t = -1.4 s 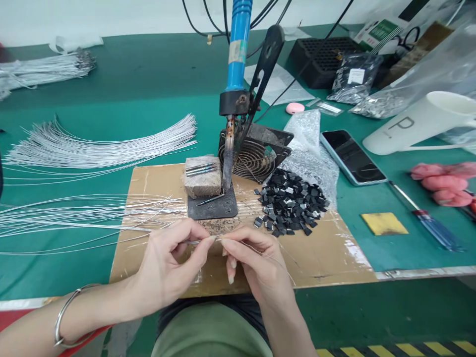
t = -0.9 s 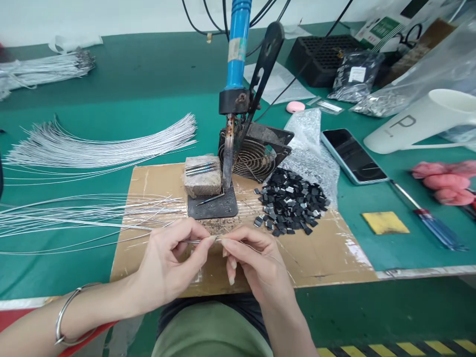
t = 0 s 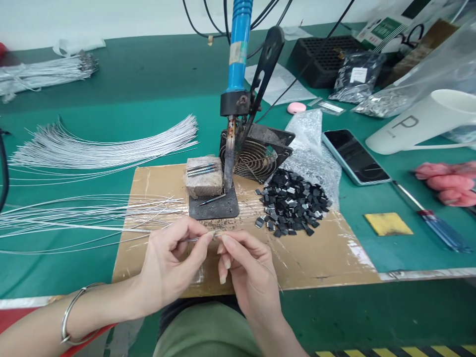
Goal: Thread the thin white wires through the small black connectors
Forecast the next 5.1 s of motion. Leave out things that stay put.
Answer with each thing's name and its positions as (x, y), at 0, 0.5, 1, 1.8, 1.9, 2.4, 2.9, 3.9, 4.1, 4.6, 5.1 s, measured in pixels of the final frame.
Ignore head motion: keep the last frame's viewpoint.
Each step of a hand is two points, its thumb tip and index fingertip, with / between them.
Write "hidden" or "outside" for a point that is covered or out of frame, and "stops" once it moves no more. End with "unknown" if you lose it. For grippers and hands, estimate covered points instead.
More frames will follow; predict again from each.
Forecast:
pair of thin white wires: (108, 229) (105, 231) (76, 217) hidden hidden hidden hidden hidden hidden hidden hidden
pair of thin white wires: hidden hidden hidden hidden hidden (85, 163) (65, 162) (93, 226) (98, 228) (115, 227) (116, 227)
short thin silver metal wire: (251, 252) (250, 259) (320, 239) (311, 237) (310, 236) (304, 238) (308, 238) (253, 257) (247, 264) (264, 245) (250, 254)
left hand: (207, 236)/(206, 248) (209, 235)/(208, 246) (180, 214)/(181, 221) (148, 164)/(145, 165) (150, 160)/(146, 161) (145, 144)/(149, 148) (143, 153)/(140, 160) (164, 245)/(160, 254) (196, 259)/(197, 253) (217, 236)/(206, 248) (214, 236)/(205, 247)
right hand: (225, 238)/(221, 240) (222, 238)/(218, 240) (348, 226)/(307, 224) (340, 227)/(312, 250) (337, 227)/(311, 250) (326, 224)/(306, 251) (329, 227)/(301, 243) (220, 247)/(224, 265) (214, 253)/(216, 270) (281, 228)/(233, 233) (220, 240)/(214, 238)

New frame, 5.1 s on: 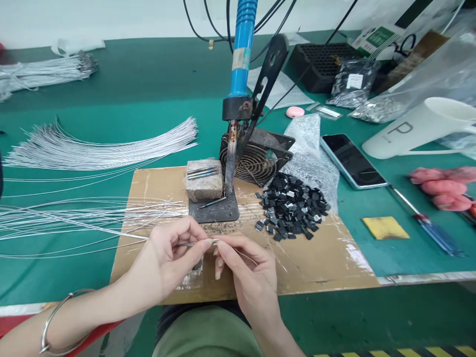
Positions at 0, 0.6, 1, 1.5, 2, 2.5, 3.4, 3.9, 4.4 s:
pair of thin white wires: (115, 232) (114, 232) (114, 233) (114, 234) (112, 238) (111, 239) stops
short thin silver metal wire: (251, 260) (251, 256) (250, 256) (251, 257) (250, 258) (248, 260) (257, 251) (251, 254) (250, 254)
right hand: (220, 245)/(215, 243) (221, 246)/(217, 252) (222, 246)/(216, 247) (222, 244)/(217, 249) (222, 241)/(218, 247) (223, 243)/(217, 248) (229, 240)/(213, 237) (223, 239)/(215, 244) (221, 239)/(216, 247)

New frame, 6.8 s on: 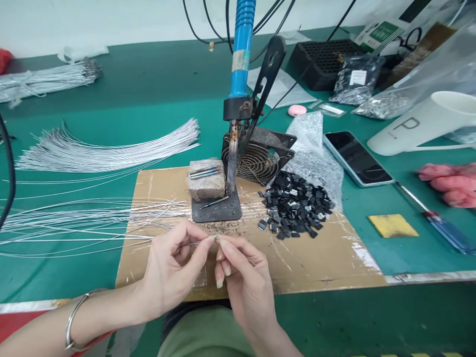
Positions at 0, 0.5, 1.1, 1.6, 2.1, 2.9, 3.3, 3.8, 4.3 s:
pair of thin white wires: (115, 236) (80, 215) hidden hidden hidden hidden hidden hidden hidden
pair of thin white wires: hidden hidden hidden hidden (67, 166) (90, 224) (100, 228) (109, 225) (120, 226)
short thin silver metal wire: (248, 258) (315, 245) (305, 238) (301, 238) (299, 239) (268, 257) (271, 260) (267, 266) (267, 259)
left hand: (208, 240)/(204, 252) (186, 205)/(182, 213) (163, 175)/(162, 181) (162, 158)/(160, 158) (137, 148)/(136, 155) (163, 235)/(157, 248) (179, 245)/(176, 252) (225, 256)/(224, 268) (226, 240)/(219, 251)
right hand: (224, 242)/(218, 245) (331, 231)/(289, 221) (332, 231)/(294, 227) (320, 231)/(292, 234) (315, 229)/(287, 233) (233, 242)/(233, 251) (237, 247)/(236, 258) (239, 254)/(235, 262) (240, 243)/(230, 240)

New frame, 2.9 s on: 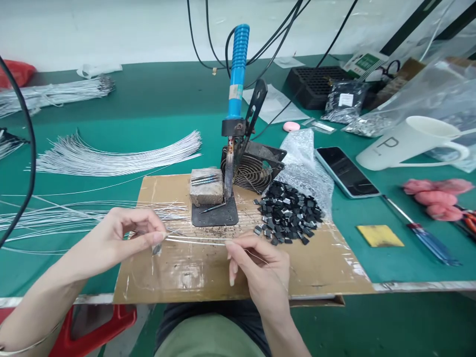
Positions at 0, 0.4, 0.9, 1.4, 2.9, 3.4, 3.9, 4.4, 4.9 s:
pair of thin white wires: (104, 220) (111, 224) (118, 223) (128, 224) (130, 229) (130, 226) (130, 228) (129, 231) (129, 235)
left hand: (165, 234)/(160, 247) (180, 244)/(177, 251) (221, 256)/(220, 266) (222, 241)/(215, 251) (220, 236)/(214, 249) stops
right hand: (229, 243)/(229, 251) (232, 248)/(231, 258) (234, 255)/(230, 262) (236, 244)/(226, 242) (232, 240)/(224, 240) (230, 237)/(225, 244) (232, 238)/(226, 246) (235, 236)/(225, 238) (228, 241)/(224, 240)

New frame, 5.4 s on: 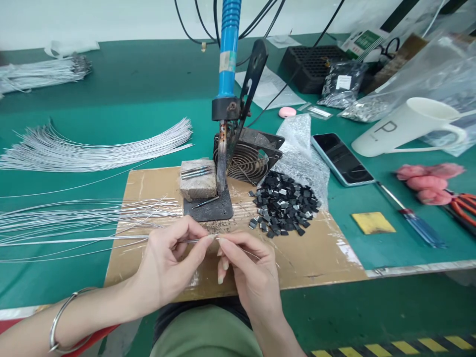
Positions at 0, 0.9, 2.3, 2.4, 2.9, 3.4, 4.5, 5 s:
pair of thin white wires: hidden hidden hidden hidden (80, 165) (51, 210) (101, 237) (115, 241)
short thin silver metal wire: (251, 254) (244, 258) (284, 238) (283, 239) (283, 240) (277, 248) (252, 269) (261, 267)
left hand: (208, 237)/(206, 249) (207, 235)/(205, 248) (150, 160)/(150, 160) (152, 157)/(154, 162) (141, 142)/(147, 146) (128, 195)/(123, 208) (162, 251)/(160, 261) (146, 232)/(130, 254)
right hand: (223, 242)/(218, 243) (219, 239)/(216, 239) (297, 231)/(278, 230) (294, 231)/(276, 231) (289, 231)/(273, 234) (267, 237)/(256, 237) (221, 255)/(224, 269) (229, 252)/(231, 270)

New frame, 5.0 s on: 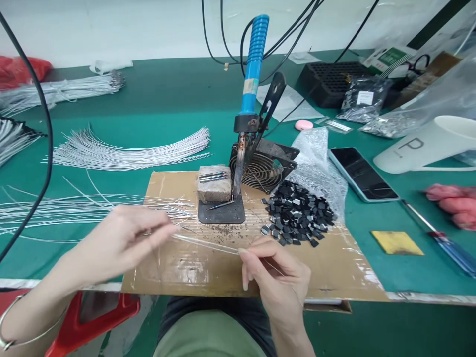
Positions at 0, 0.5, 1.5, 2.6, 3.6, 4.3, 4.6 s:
pair of thin white wires: (145, 227) (138, 230) (146, 217) (143, 217) (143, 216) stops
short thin silver metal wire: (273, 267) (265, 263) (264, 254) (259, 253) stops
left hand: (169, 223)/(154, 241) (140, 215)/(142, 221) (224, 232)/(218, 246) (226, 233)/(218, 247) (223, 236)/(216, 247) stops
right hand: (242, 250)/(243, 266) (236, 251)/(238, 269) (239, 239)/(230, 236) (233, 239)/(227, 235) (235, 238)/(227, 238) stops

